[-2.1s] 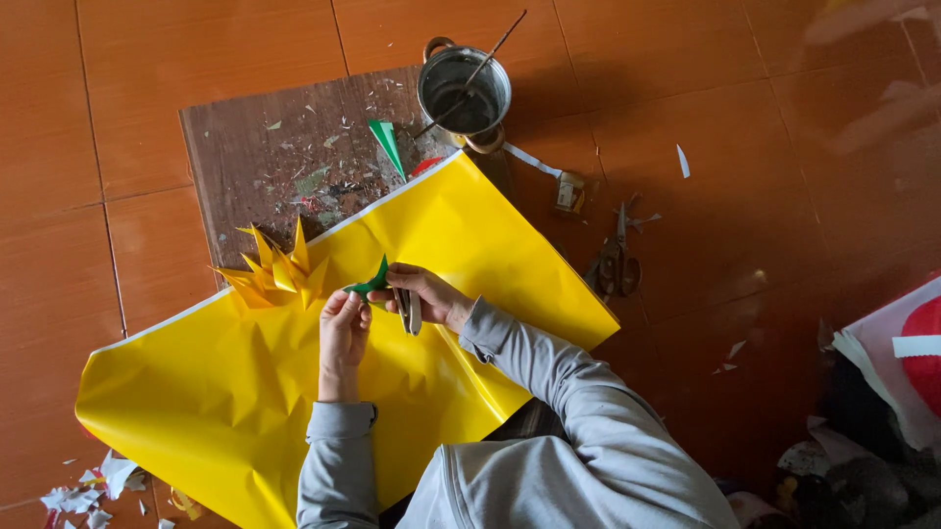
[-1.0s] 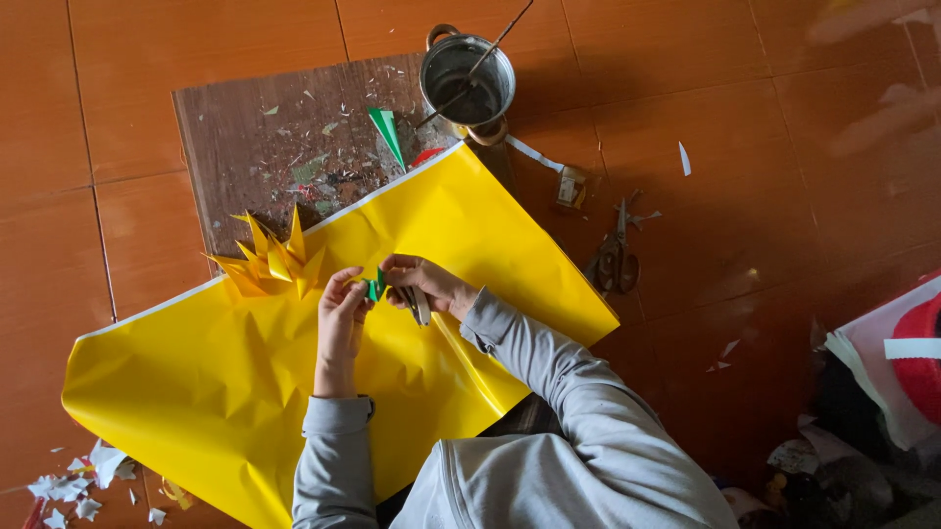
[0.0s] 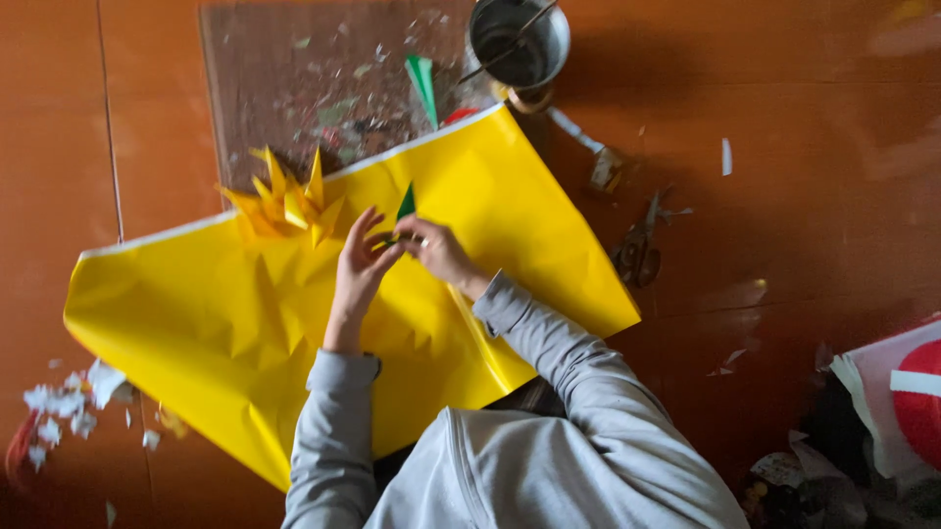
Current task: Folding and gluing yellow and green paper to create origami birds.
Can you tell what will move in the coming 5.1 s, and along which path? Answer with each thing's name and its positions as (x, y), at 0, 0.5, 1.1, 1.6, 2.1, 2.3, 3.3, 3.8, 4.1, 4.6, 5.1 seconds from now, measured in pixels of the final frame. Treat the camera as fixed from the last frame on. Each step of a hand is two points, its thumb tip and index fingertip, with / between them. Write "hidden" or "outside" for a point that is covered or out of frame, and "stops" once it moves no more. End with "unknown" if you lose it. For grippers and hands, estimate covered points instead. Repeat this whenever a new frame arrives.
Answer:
green folded paper piece: (404, 215) (402, 212) (384, 214) (383, 213) (412, 227) (417, 219) (291, 212) stops
green folded paper piece: (423, 85) (423, 85) (423, 85) (423, 85) (423, 85) (423, 85) (424, 51) (364, 130) (382, 238) (389, 238) (427, 250)
small stapler: (421, 242) (420, 236) (430, 237) (414, 224) hidden hidden hidden (434, 191) (438, 248) (453, 229) (456, 225)
left hand: (395, 245)/(382, 216) (386, 242)/(395, 246) (374, 236)/(381, 238) (371, 237)/(374, 239) (384, 240)/(386, 232) (387, 245)/(393, 224) (347, 206)/(366, 211) (379, 217)/(382, 209) (352, 225)/(369, 199) (399, 239)/(393, 235) (427, 241)/(427, 243)
right hand: (393, 247)/(397, 240) (396, 243)/(393, 209) (431, 208)/(416, 200) (405, 223)/(401, 213) (396, 249)/(397, 249) (397, 243)/(396, 243) (417, 106)/(419, 74) (408, 165)/(393, 158) (423, 264)/(410, 243) (438, 231)/(430, 218) (430, 221)/(438, 225)

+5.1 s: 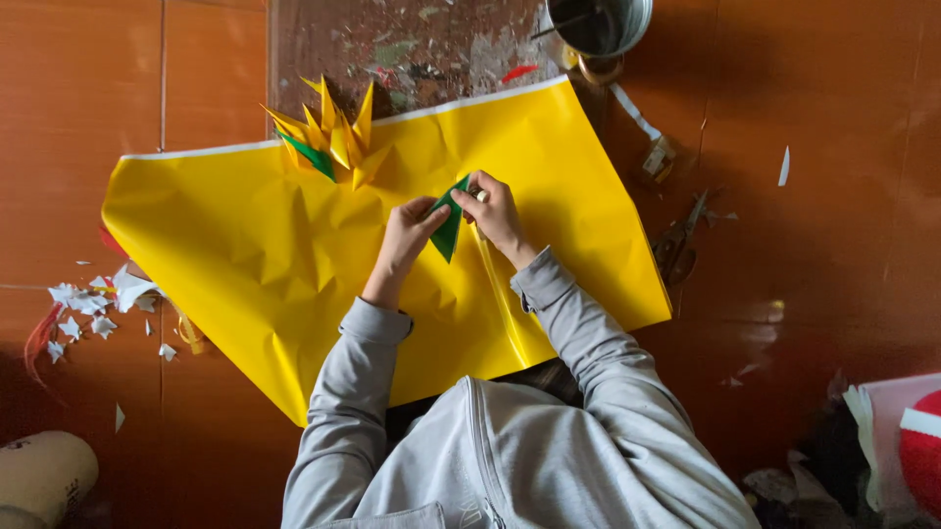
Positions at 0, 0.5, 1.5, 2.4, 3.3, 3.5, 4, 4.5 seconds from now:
green folded paper piece: (447, 220) (451, 225) (459, 229) (459, 227) (443, 192) (451, 191) (450, 190) (448, 211)
small stapler: (481, 198) (479, 198) (486, 211) (487, 212) (483, 214) (486, 219) (474, 232) (478, 235)
left hand: (446, 208)/(446, 209) (451, 212)/(447, 223) (456, 223)/(451, 228) (457, 227)/(455, 231) (424, 189)/(429, 168) (434, 200)/(436, 199) (423, 204)/(425, 205) (436, 206)/(436, 200)
right hand: (455, 188)/(462, 194) (455, 190)/(457, 195) (462, 182)/(464, 190) (466, 178)/(467, 188) (457, 202)/(455, 198) (467, 189)/(464, 190) (469, 188)/(462, 188) (453, 209)/(454, 206)

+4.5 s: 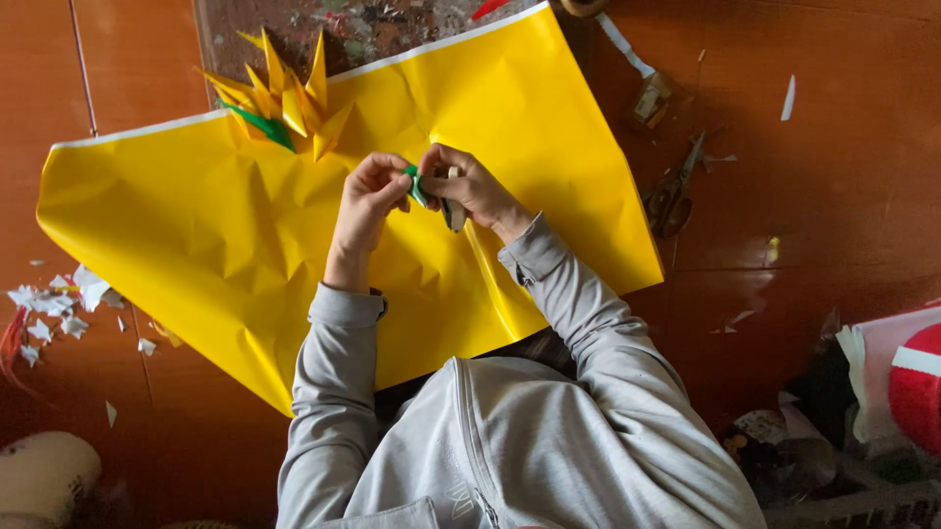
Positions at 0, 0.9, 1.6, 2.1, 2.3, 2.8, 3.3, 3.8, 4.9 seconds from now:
green folded paper piece: (415, 185) (418, 152) (418, 138) (421, 146) (439, 151) (448, 155) (423, 145) (435, 178) (376, 180)
small stapler: (453, 206) (439, 180) (443, 168) (446, 166) (446, 164) (448, 159) (449, 154) (456, 146) hidden
left hand: (405, 176)/(405, 170) (405, 182)/(391, 132) (405, 174)/(410, 178) (404, 170)/(405, 170) (410, 174)/(409, 172) (409, 178)/(410, 165) (413, 181)/(410, 171) (430, 189)/(433, 187) (377, 178)/(364, 151)
right hand: (423, 179)/(424, 176) (416, 186)/(415, 170) (427, 167)/(429, 137) (432, 167)/(430, 147) (422, 183)/(422, 177) (422, 178)/(425, 178) (432, 171)/(433, 150) (436, 163)/(452, 128) (655, 189)/(660, 178)

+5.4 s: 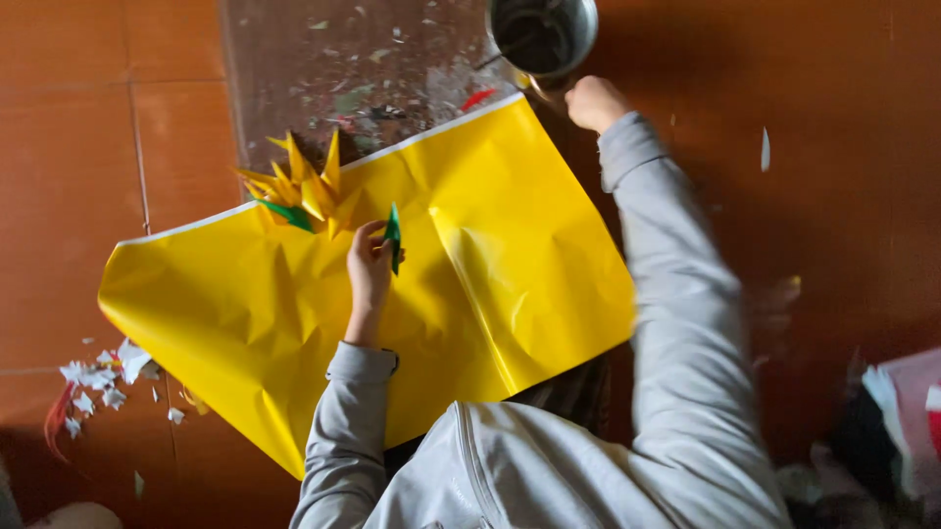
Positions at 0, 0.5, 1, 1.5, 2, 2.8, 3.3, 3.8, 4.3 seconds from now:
green folded paper piece: (394, 238) (422, 246) (418, 235) (390, 232) (380, 225) (425, 248) (418, 244) (412, 247) (412, 253)
metal pot with handles: (541, 32) (465, 27) (419, 104) (399, 129) stops
glue stick with white swab tip: (497, 56) (497, 56) (497, 56) (494, 103) (470, 131) (439, 162) (484, 135) (491, 119) (493, 133)
left hand: (389, 240)/(384, 223) (412, 254)/(415, 238) (410, 248)/(411, 232) (383, 234)/(378, 214) (374, 229)/(370, 216) (422, 248)/(417, 224) (407, 245)/(405, 229) (400, 252)/(399, 237) (401, 256)/(401, 242)
right hand: (567, 95)/(575, 101) (505, 74)/(507, 60) (497, 109)/(488, 83) (485, 170)/(469, 145) (476, 188)/(468, 193) (428, 221)/(434, 224) (426, 215)/(437, 216) (431, 217)/(433, 219) (429, 218)/(429, 223)

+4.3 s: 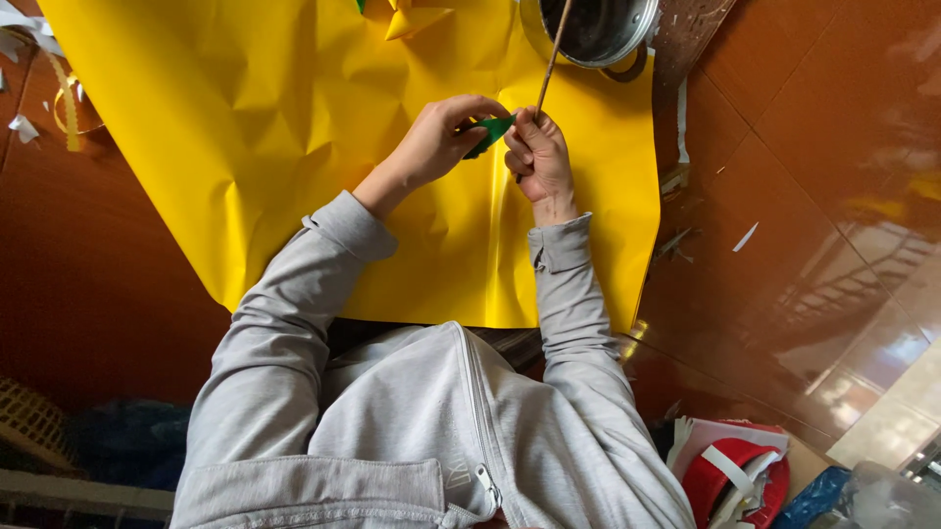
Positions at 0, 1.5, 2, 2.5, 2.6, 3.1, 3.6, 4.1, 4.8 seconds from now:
green folded paper piece: (488, 134) (413, 36) (428, 38) (463, 78) (473, 82) (491, 105) (475, 111) (439, 92) (483, 81)
glue stick with white swab tip: (553, 62) (504, 67) (487, 91) (540, 43) (550, 27) (538, 48) (570, 58) (555, 58) (606, 76)
left hand: (484, 131)/(501, 117) (409, 47)/(411, 34) (409, 50)/(408, 38) (435, 80)/(430, 64) (444, 90)/(438, 69) (456, 109)/(454, 77) (443, 108)/(437, 119) (411, 101)/(410, 98) (437, 174)/(456, 129)
right hand: (527, 111)/(522, 117) (531, 122)/(533, 108) (518, 130)/(519, 110) (515, 106)/(513, 93) (491, 106)/(487, 92) (473, 93)/(473, 97) (502, 83)/(502, 84) (546, 79)/(531, 69) (646, 196)/(638, 203)

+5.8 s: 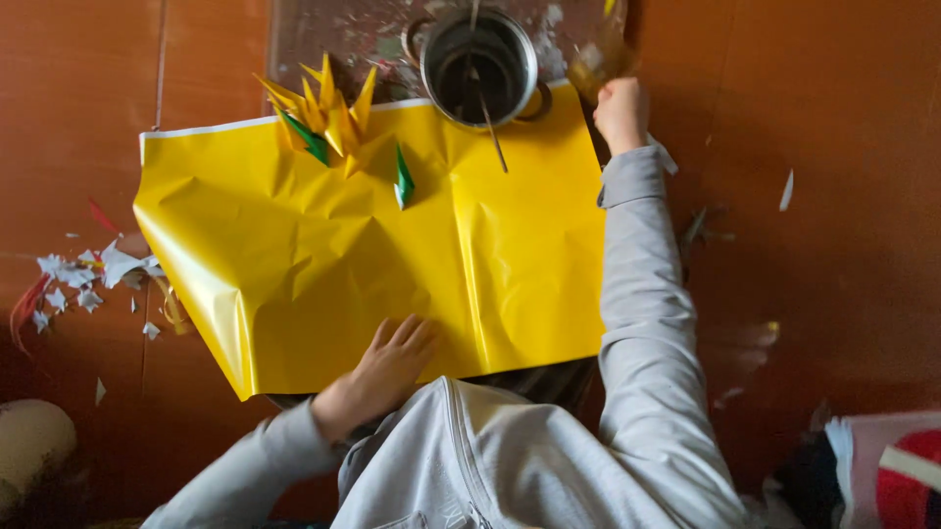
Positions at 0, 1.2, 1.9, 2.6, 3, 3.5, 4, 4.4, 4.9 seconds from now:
green folded paper piece: (403, 176) (403, 176) (403, 176) (403, 176) (397, 185) (386, 207) (375, 200) stops
glue stick with white swab tip: (490, 126) (490, 126) (490, 126) (490, 126) (490, 126) (490, 126) (490, 126) (500, 126) (501, 147)
small clear plastic glue container: (597, 66) (582, 62) (597, 96) (599, 76) (467, 144) (462, 170) (444, 162) stops
left hand: (422, 372)/(433, 335) (477, 269)/(479, 241) (414, 231)/(421, 226) (420, 226)/(423, 220) (429, 212)/(426, 194) (391, 213)/(388, 213) (377, 199)/(387, 196) (370, 199)/(380, 188) (377, 203)/(383, 193)
right hand: (605, 91)/(605, 104) (587, 59)/(586, 56) (599, 84)/(616, 53) (611, 93)/(613, 105) (502, 159)/(502, 177) (476, 187)/(479, 173) (452, 193)/(448, 182) (541, 122)/(540, 123) (546, 175)/(537, 161)

